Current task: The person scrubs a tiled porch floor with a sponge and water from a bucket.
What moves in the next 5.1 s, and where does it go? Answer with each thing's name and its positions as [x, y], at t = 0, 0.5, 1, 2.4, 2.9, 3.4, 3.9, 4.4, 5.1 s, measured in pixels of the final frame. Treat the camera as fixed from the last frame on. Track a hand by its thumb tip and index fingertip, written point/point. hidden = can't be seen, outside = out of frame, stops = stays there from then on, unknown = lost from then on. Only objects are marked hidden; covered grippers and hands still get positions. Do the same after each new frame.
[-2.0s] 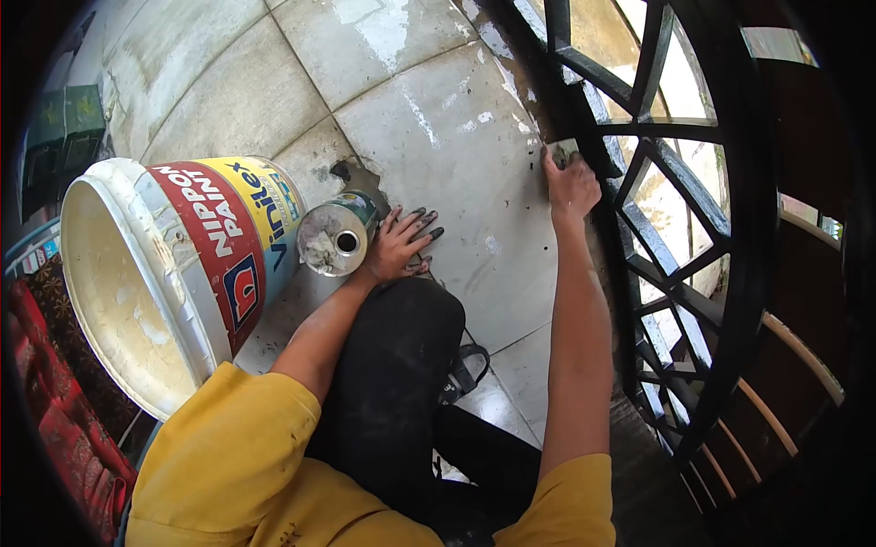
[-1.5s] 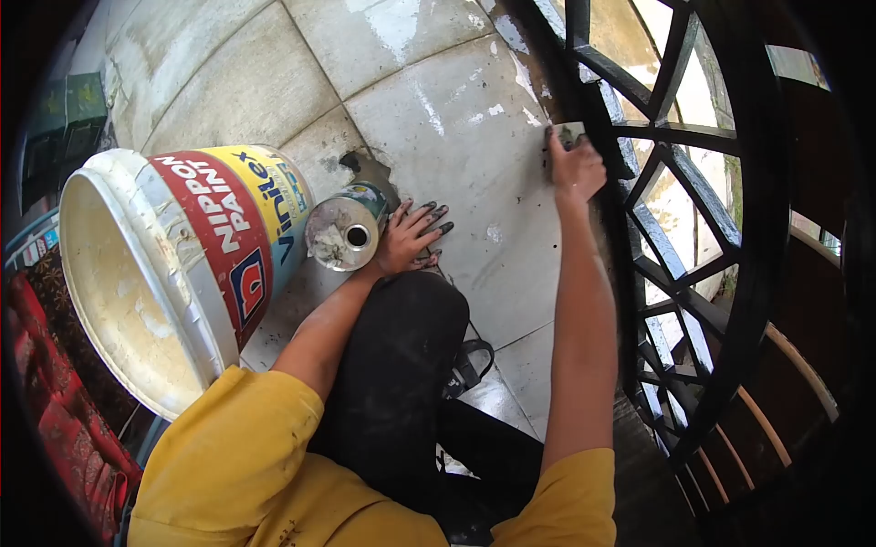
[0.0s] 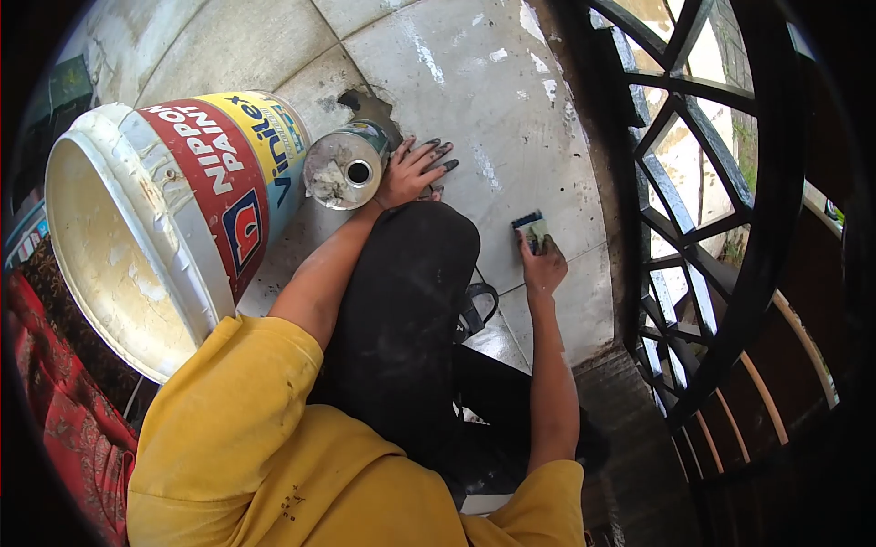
small scrub brush with dark bristles: [532, 232] [561, 210] [575, 211] [590, 197] [603, 211] [603, 216] [603, 212] [591, 166] [588, 179]
right hand: [520, 231]/[540, 241] [566, 199]/[580, 222] [581, 199]/[592, 224] [573, 187]/[591, 206] [592, 209]/[609, 212] [564, 196]/[564, 192] [589, 205]/[597, 204] [585, 160]/[606, 172] [582, 174]/[601, 186]

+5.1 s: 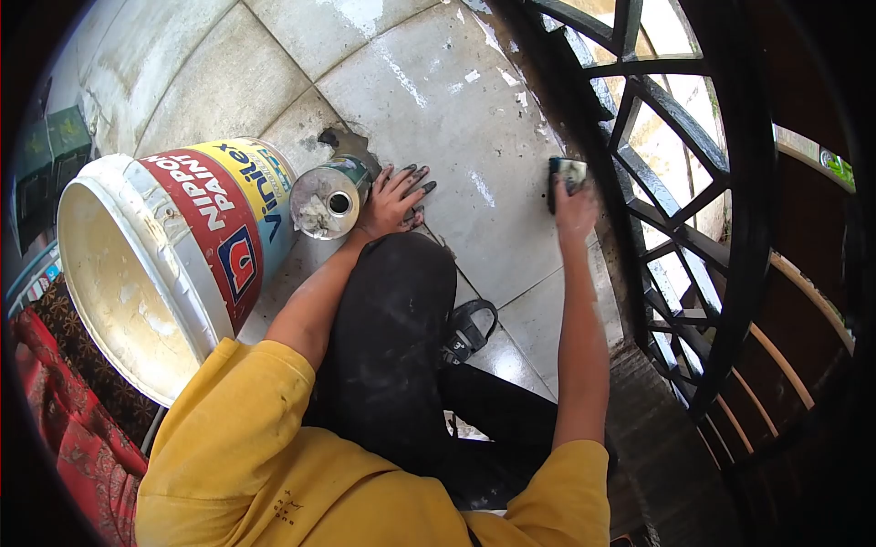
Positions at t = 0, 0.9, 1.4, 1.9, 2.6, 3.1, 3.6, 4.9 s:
small scrub brush with dark bristles: [567, 181] [565, 180] [565, 178] [561, 167] [540, 90] [533, 102] stops
right hand: [558, 176]/[581, 186] [556, 177]/[576, 187] [556, 175]/[581, 182] [552, 163]/[574, 167] [521, 96]/[547, 104] [515, 106]/[542, 120] [516, 105]/[547, 117] [520, 109]/[552, 110]

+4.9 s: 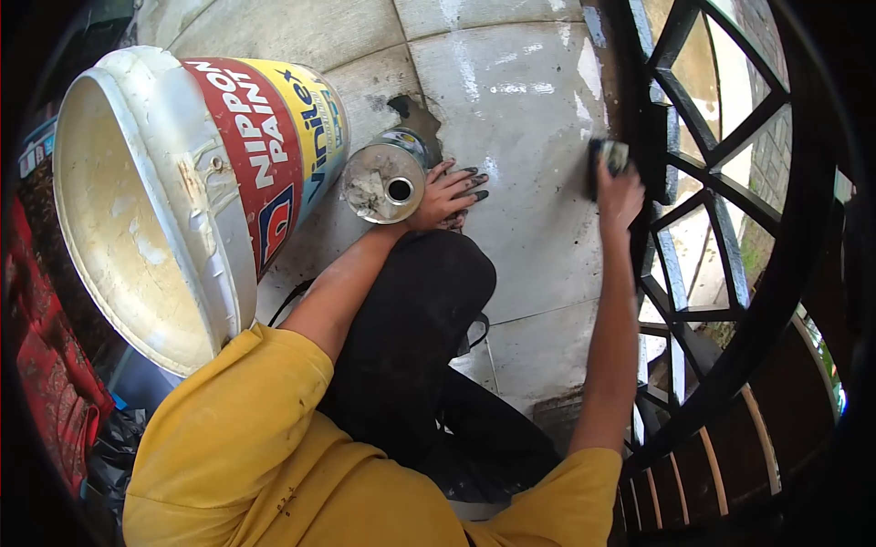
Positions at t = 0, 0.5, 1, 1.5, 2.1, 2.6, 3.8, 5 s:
small scrub brush with dark bristles: [608, 163] [597, 192] [595, 153] [628, 161] [573, 203] [554, 223] [553, 225] [603, 168]
right hand: [598, 162]/[623, 174] [585, 189]/[615, 193] [581, 154]/[600, 168] [614, 156]/[633, 169] [566, 201]/[584, 213] [549, 214]/[568, 230] [547, 214]/[563, 233] [593, 162]/[611, 185]

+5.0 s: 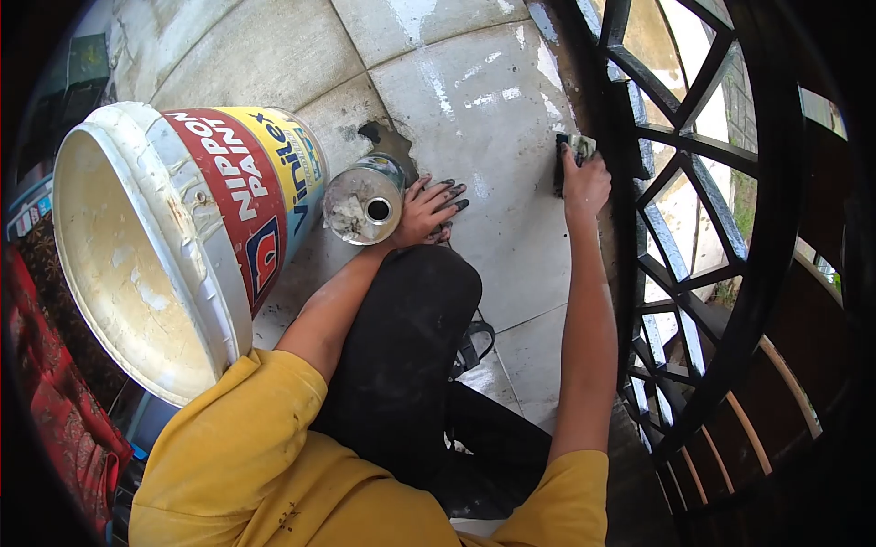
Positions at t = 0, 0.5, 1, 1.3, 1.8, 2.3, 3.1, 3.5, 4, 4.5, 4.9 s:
small scrub brush with dark bristles: [575, 156] [573, 160] [572, 164] [570, 184] [567, 196] [576, 188] [634, 358] [580, 366] [527, 259] [578, 149] [551, 180]
left hand: [444, 228]/[453, 209] [445, 228]/[453, 209] [444, 228]/[453, 208] [445, 231]/[454, 210] [445, 229]/[453, 209] [443, 228]/[454, 207] [447, 229]/[452, 207] [448, 231]/[458, 206] [447, 247]/[459, 222] [369, 321]/[379, 296] [349, 351]/[352, 327]
right hand: [563, 151]/[587, 170] [563, 157]/[586, 175] [563, 166]/[587, 179] [560, 178]/[583, 192] [559, 188]/[584, 200] [566, 177]/[591, 185] [620, 358]/[638, 354] [576, 363]/[591, 363] [521, 269]/[539, 258] [559, 160]/[580, 164] [542, 192]/[565, 186]

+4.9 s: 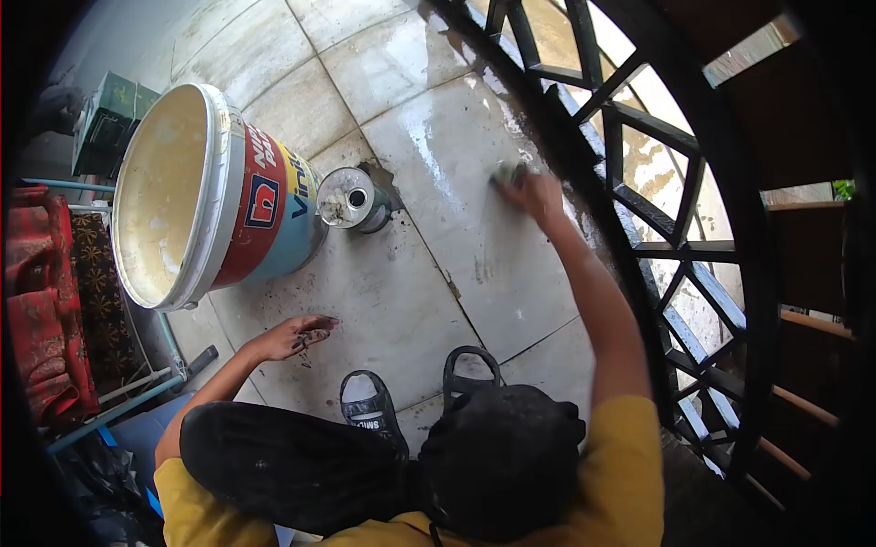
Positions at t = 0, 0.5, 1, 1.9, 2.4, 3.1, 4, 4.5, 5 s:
small scrub brush with dark bristles: [511, 181] [477, 259] [447, 271] [428, 262] [519, 138] [511, 161] [462, 247] stops
left hand: [327, 337]/[337, 323] [312, 352]/[318, 335] [338, 362]/[341, 343] [306, 357]/[310, 349] [309, 356]/[316, 345] [287, 339]/[297, 326] [283, 339]/[285, 329] [298, 347]/[304, 336] [298, 365]/[296, 358]
right hand: [504, 190]/[527, 185] [476, 262]/[490, 246] [444, 280]/[463, 264] [421, 264]/[443, 250] [504, 138]/[526, 144] [496, 160]/[520, 163] [453, 252]/[478, 250] stops

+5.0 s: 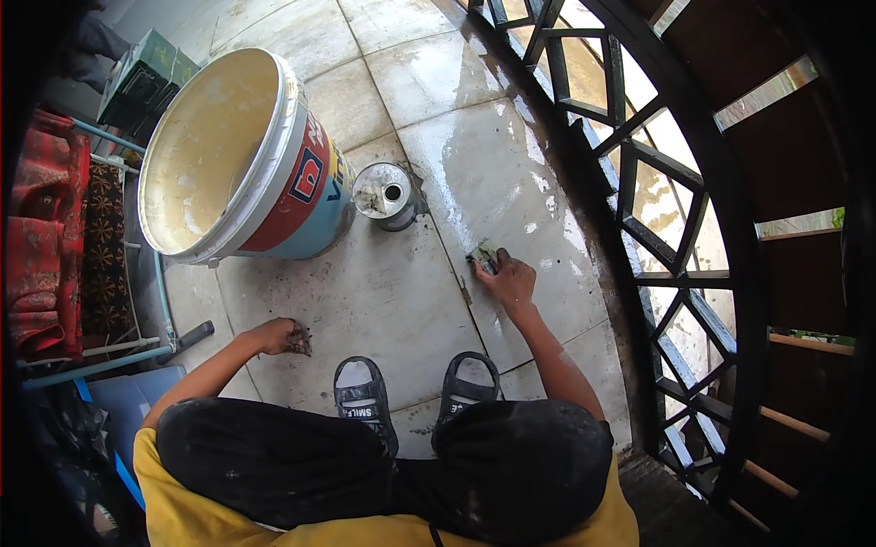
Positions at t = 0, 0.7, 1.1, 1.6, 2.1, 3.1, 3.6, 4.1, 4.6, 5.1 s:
small scrub brush with dark bristles: [485, 258] [520, 220] [469, 252] [498, 311] [574, 187] [510, 249] [577, 180] [559, 238] [568, 211] [590, 216]
left hand: [301, 350]/[299, 343] [305, 344]/[306, 336] [301, 346]/[305, 341] [307, 340]/[311, 335] [301, 327]/[306, 324] [261, 323]/[278, 316] [273, 336]/[283, 329] [270, 334]/[283, 327] [275, 332]/[287, 326] [282, 331]/[291, 326]
right hand: [476, 263]/[498, 260] [507, 222]/[528, 225] [467, 252]/[489, 250] [493, 319]/[514, 312] [562, 196]/[581, 195] [506, 252]/[526, 245] [568, 175]/[588, 184] [548, 245]/[568, 248] [553, 218]/[572, 226] [576, 216]/[594, 226]

